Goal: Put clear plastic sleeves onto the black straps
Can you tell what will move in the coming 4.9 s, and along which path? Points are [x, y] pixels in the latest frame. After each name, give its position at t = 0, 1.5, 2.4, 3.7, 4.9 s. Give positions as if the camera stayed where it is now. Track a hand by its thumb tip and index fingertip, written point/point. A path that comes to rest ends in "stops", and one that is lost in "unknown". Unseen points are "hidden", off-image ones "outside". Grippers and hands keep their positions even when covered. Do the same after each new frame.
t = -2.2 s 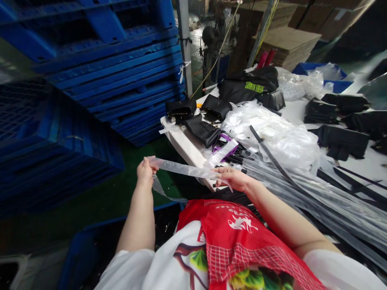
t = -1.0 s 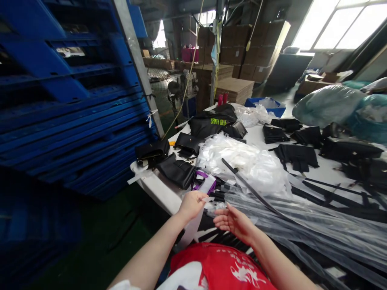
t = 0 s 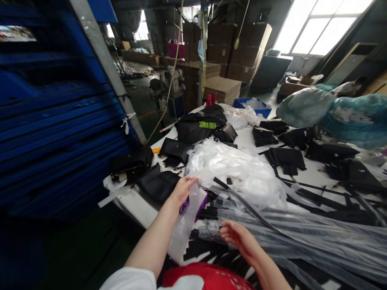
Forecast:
long clear plastic sleeve: [184, 224] outside outside outside outside
left hand: [198, 177]/[198, 179] outside outside outside outside
right hand: [229, 221]/[223, 225] [191, 218]/[189, 219] [189, 246]/[186, 239] outside outside

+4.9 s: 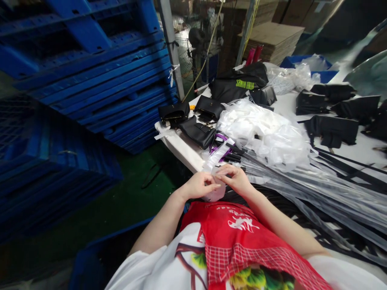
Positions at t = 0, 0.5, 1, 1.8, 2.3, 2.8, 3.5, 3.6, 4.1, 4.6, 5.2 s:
long clear plastic sleeve: [214, 189] [217, 187] [227, 186] [218, 176] [216, 178] [213, 177] [206, 182] [207, 184] [222, 183] [228, 192] [228, 193]
pair of black straps: hidden hidden hidden hidden [261, 204] [247, 188] [246, 180] [248, 182] [273, 182] [279, 195] [275, 191]
left hand: [220, 186]/[215, 192] [223, 180]/[220, 185] [236, 185]/[232, 184] [222, 169]/[220, 168] [218, 171]/[217, 171] [216, 172]/[214, 170] [213, 175]/[213, 177] [215, 177]/[215, 180] [223, 189]/[225, 194] [222, 197]/[228, 203] [220, 201]/[226, 207]
right hand: [217, 177]/[216, 177] [219, 180]/[217, 174] [227, 187]/[229, 191] [262, 202]/[259, 206] [267, 198]/[267, 200] [273, 163]/[267, 171] [282, 158]/[257, 172] [276, 164]/[261, 173] [321, 189]/[312, 186] [337, 196]/[326, 196] [320, 191]/[310, 190]

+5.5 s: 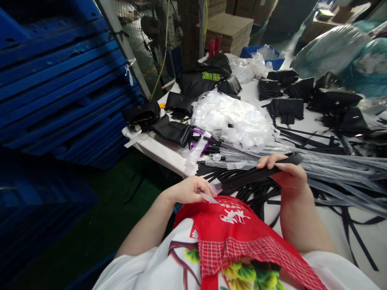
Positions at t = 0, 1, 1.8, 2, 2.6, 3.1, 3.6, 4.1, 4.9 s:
long clear plastic sleeve: [212, 191] [218, 184] [217, 176] [216, 178] [219, 182] [227, 182] [218, 183] [209, 191] [208, 192]
pair of black straps: [251, 176] [246, 170] [246, 157] [251, 166] [247, 165] [239, 167] [236, 165] [234, 163] [232, 173]
left hand: [212, 201]/[214, 204] [217, 185]/[216, 193] [220, 180]/[215, 185] [221, 183]/[214, 184] [224, 187]/[217, 191] [225, 188]/[222, 194] [223, 185]/[221, 191] [224, 176]/[220, 185] [226, 175]/[227, 184]
right hand: [277, 166]/[270, 168] [255, 161]/[250, 165] [250, 170]/[245, 171] [266, 166]/[259, 164] [251, 167]/[244, 165] [241, 182]/[225, 164] [228, 171]/[223, 169] [223, 160]/[213, 162] [239, 154]/[224, 155]

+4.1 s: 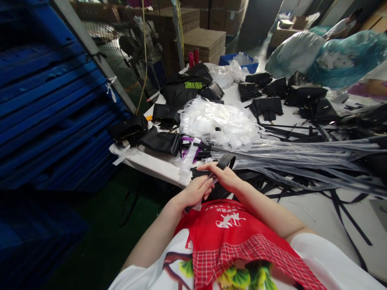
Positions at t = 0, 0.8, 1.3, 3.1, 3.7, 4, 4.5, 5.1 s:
long clear plastic sleeve: [201, 196] [200, 197] [209, 184] hidden [206, 192] [216, 187] [211, 187] [220, 181]
pair of black straps: [221, 165] [220, 174] [222, 171] [240, 167] [236, 176] [236, 172] [231, 172] [237, 164]
right hand: [210, 163]/[202, 167] [224, 155]/[211, 159] [216, 164]/[207, 168] [241, 150]/[231, 156] [258, 149]/[250, 152] [250, 150]/[241, 151] [239, 154]/[228, 157] [230, 160]/[217, 163]

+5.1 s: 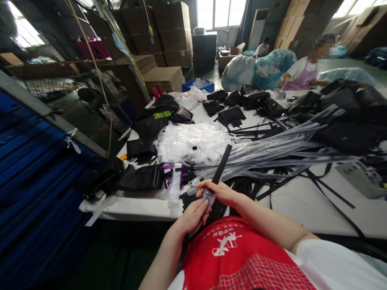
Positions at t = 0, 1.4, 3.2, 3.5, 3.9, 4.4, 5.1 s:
long clear plastic sleeve: [205, 204] [205, 217] hidden [178, 168] [185, 180] [219, 164] [228, 161]
pair of black straps: [215, 181] [217, 196] hidden [178, 168] [185, 180] [219, 164] [228, 161]
left hand: [208, 201]/[209, 212] [208, 216]/[206, 231] unknown
right hand: [206, 180]/[196, 187] [230, 164]/[229, 154] unknown

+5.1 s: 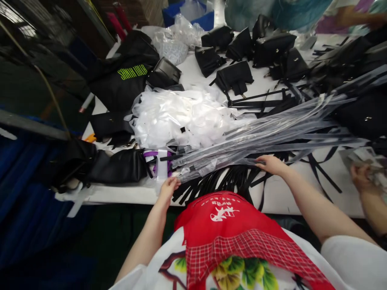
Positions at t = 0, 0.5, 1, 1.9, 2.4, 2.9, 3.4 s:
long clear plastic sleeve: hidden hidden hidden hidden [186, 185] [132, 240] [133, 267]
left hand: [178, 177]/[177, 178] [172, 175]/[173, 174] [176, 151]/[169, 141] [171, 154]/[172, 154] [185, 199]/[184, 206] unknown
right hand: [257, 164]/[256, 161] [237, 191]/[235, 188] [244, 202]/[242, 198] [243, 203]/[240, 200] [185, 165]/[181, 168] [180, 143]/[178, 145] [176, 154]/[174, 157]

